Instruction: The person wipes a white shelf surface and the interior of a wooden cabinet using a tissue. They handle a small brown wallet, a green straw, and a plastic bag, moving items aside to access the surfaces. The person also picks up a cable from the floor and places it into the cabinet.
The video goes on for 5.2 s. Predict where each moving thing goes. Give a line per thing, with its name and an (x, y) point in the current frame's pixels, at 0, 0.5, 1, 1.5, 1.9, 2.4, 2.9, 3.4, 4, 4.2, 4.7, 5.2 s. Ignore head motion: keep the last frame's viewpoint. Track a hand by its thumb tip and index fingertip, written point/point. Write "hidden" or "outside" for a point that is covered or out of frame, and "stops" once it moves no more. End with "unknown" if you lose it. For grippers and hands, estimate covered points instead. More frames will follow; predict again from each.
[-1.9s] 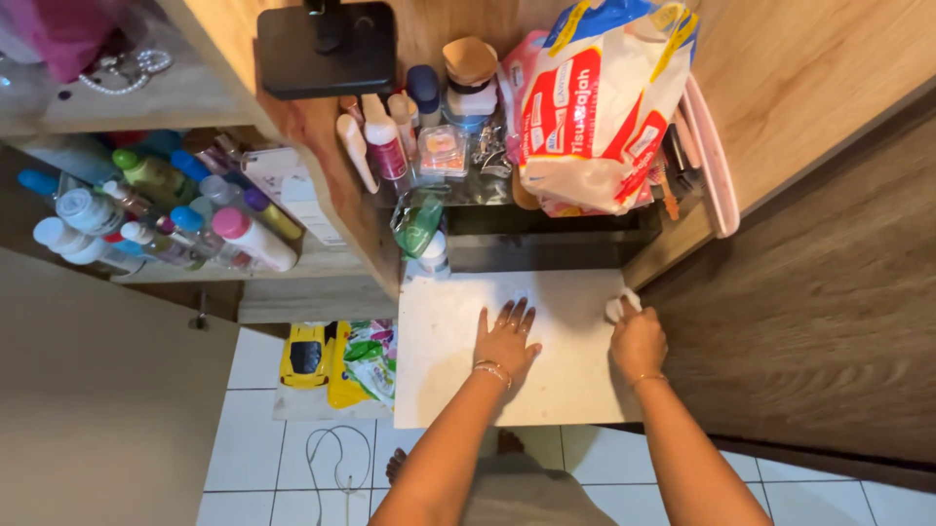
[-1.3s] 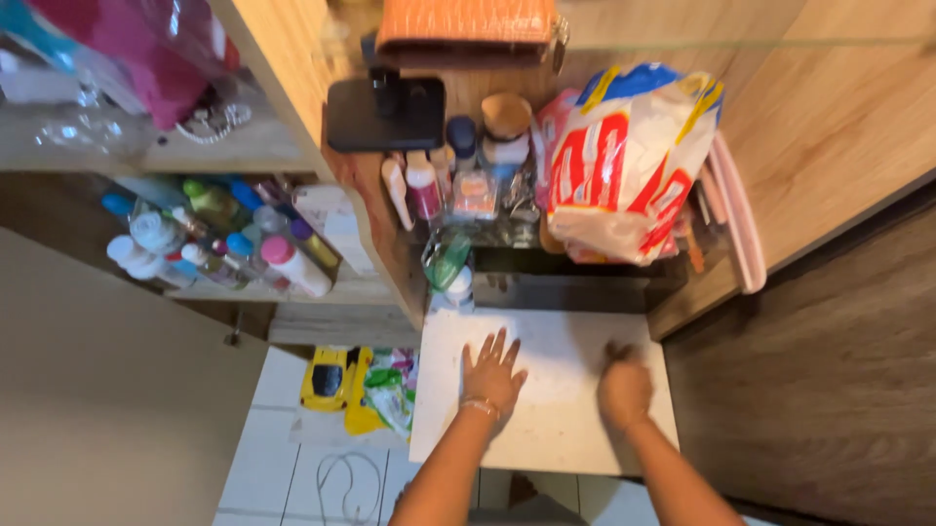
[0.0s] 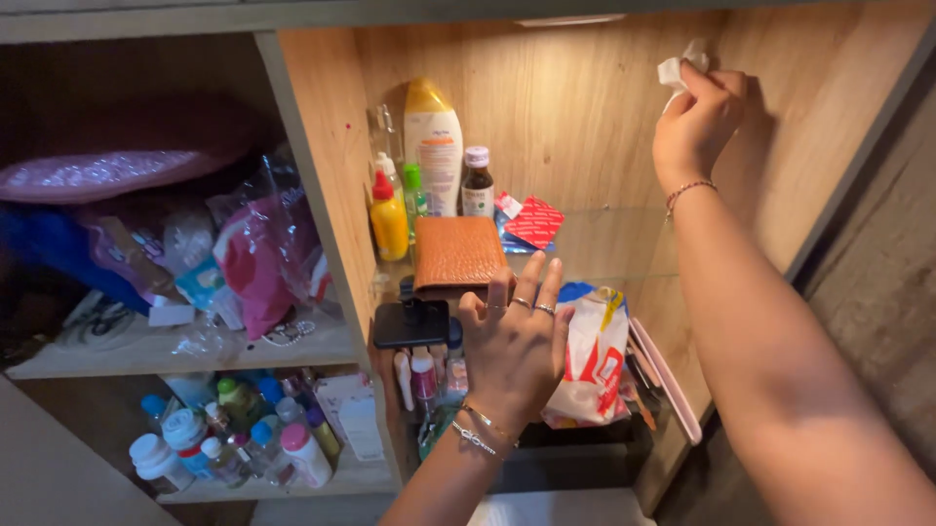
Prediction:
crumpled white tissue: (682, 67) (610, 61) (570, 31) (548, 44) (599, 38) (673, 71) (699, 56) (651, 67) (634, 224) (610, 232) (624, 234) (641, 254)
left hand: (567, 310)/(553, 261) (572, 303)/(546, 269) (571, 295)/(545, 261) (568, 293)/(541, 262) (562, 294)/(534, 263) (549, 290)/(532, 260) (543, 292)/(532, 258) (540, 294)/(528, 265) (536, 291)/(523, 265) stops
right hand: (685, 88)/(680, 63) (614, 64)/(613, 46) (590, 23)/(598, 7) (582, 27)/(588, 11) (637, 19)/(634, 2) (673, 86)/(678, 71) (690, 74)/(694, 42) (640, 96)/(633, 89) (657, 227)/(637, 217) (639, 244)/(614, 235) (643, 253)/(623, 242) (657, 265)/(639, 251)

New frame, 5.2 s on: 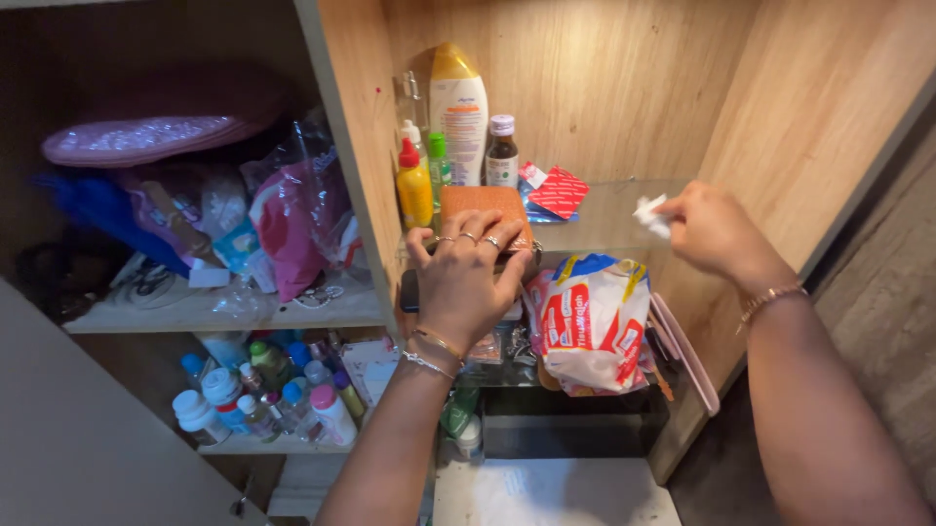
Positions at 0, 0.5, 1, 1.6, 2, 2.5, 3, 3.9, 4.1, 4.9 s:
crumpled white tissue: (652, 215) (422, 177) (385, 204) (428, 293) (449, 305) (530, 344) (494, 387) (475, 402) (483, 393) (610, 482)
left hand: (525, 256)/(516, 230) (366, 251)/(350, 199) (341, 255)/(348, 204) (408, 320)/(425, 311) (391, 321)/(425, 308) (395, 326)/(427, 306) (398, 346)/(428, 318) (409, 399)/(434, 377) (404, 400)/(430, 380) (441, 419)/(464, 403)
right hand: (670, 227)/(650, 212) (439, 175)/(434, 157) (389, 204)/(385, 189) (459, 314)/(437, 295) (473, 335)/(448, 319) (549, 360)/(529, 342) (520, 398)/(499, 380) (497, 406)/(474, 391) (504, 415)/(478, 394) (614, 506)/(598, 485)

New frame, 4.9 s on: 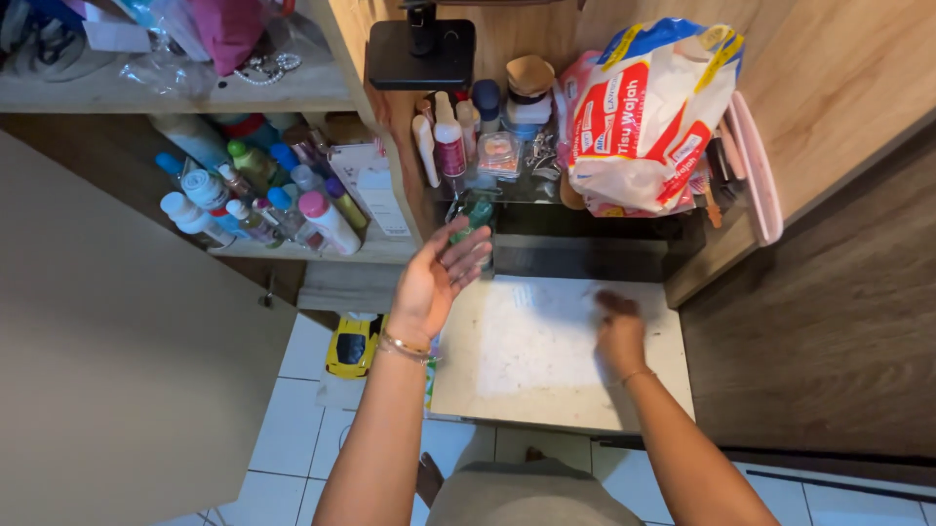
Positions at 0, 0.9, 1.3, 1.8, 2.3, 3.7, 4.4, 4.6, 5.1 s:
crumpled white tissue: (601, 300) (555, 259) (594, 263) (532, 264) (612, 279) (552, 348) (492, 394) (512, 329) (497, 353)
left hand: (437, 235)/(463, 220) (446, 265)/(467, 255) (444, 279)/(463, 271) (447, 298)/(467, 292) (450, 299)/(468, 292) (452, 302)/(466, 297) (450, 310)/(466, 304) stops
right hand: (601, 319)/(589, 301) (581, 269)/(581, 261) (609, 261)/(611, 257) (536, 265)/(536, 259) (608, 295)/(608, 279) (556, 356)/(549, 349) (503, 382)/(492, 379) (511, 336)/(502, 331) (504, 362)/(493, 359)

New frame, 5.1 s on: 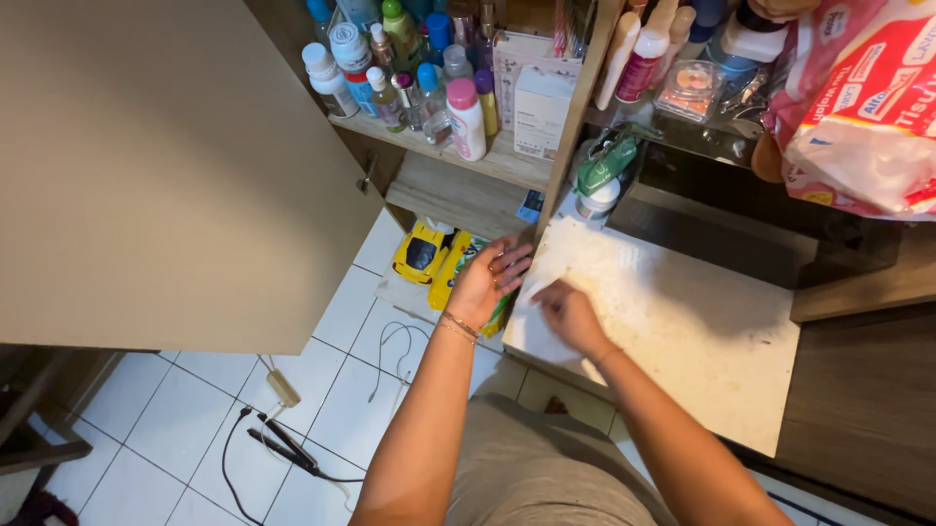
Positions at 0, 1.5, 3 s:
crumpled white tissue: (540, 301) (620, 317) (620, 317)
left hand: (497, 246)/(514, 242) (564, 212)/(568, 170) (566, 210)/(571, 168)
right hand: (546, 312)/(534, 306) (693, 230)/(684, 194) (705, 222)/(678, 187)

